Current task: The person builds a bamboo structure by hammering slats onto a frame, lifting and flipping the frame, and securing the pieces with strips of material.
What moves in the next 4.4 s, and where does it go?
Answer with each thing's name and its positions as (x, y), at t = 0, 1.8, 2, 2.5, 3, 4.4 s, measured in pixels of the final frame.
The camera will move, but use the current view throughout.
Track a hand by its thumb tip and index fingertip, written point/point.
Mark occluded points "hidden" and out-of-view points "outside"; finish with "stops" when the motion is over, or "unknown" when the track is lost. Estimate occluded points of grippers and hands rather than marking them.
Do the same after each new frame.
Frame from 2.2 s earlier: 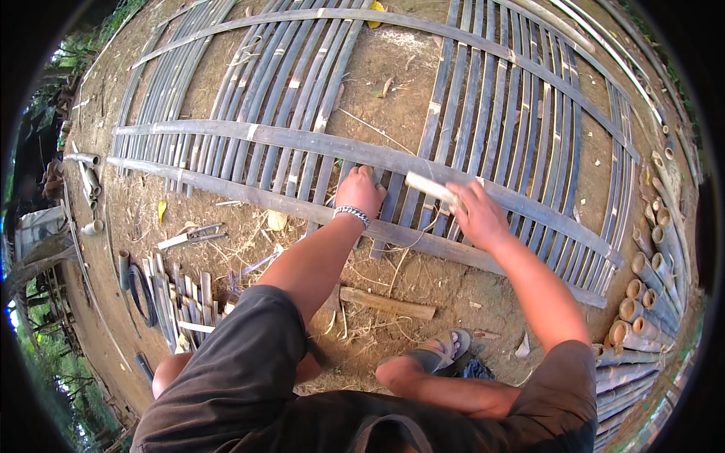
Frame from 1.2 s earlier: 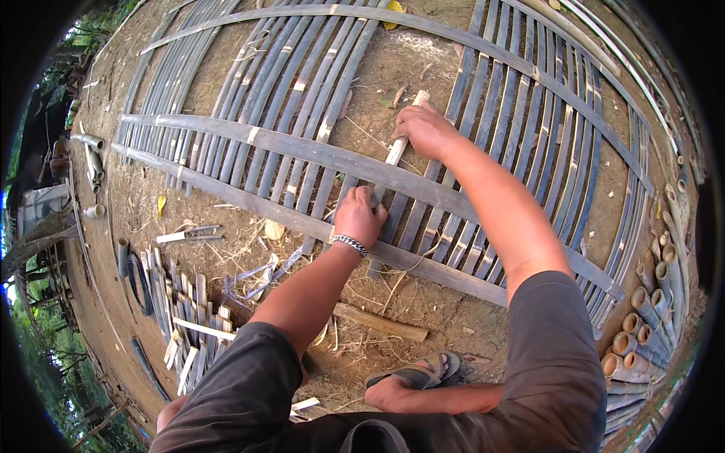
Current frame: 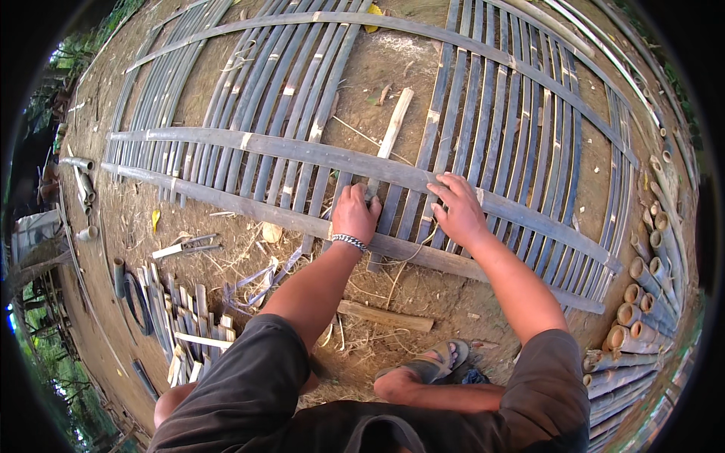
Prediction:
right hand: (437, 207)/(432, 187) (418, 146)/(402, 128) (408, 136)/(388, 129) (397, 137)/(388, 138) (395, 135)/(388, 139) (392, 124)/(391, 124)

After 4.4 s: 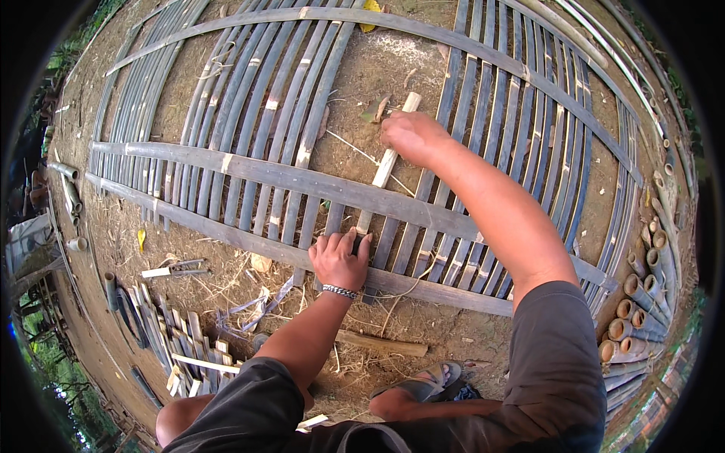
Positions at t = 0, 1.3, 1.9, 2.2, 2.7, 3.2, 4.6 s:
black plastic bag: (464, 393) (464, 393) (464, 393) (464, 393) (464, 393) (450, 401) (458, 398)
left hand: (366, 237)/(354, 233) (370, 235)/(354, 224) (284, 229)/(280, 219) (351, 315)/(358, 309) (348, 337)/(363, 327) (335, 327)/(354, 311) (351, 370)/(365, 353)
right hand: (392, 141)/(391, 140) (431, 168)/(414, 159) (491, 373)/(492, 359) (483, 381)/(489, 369) (448, 425)/(448, 420) (454, 401)/(456, 397) (451, 398)/(451, 398)

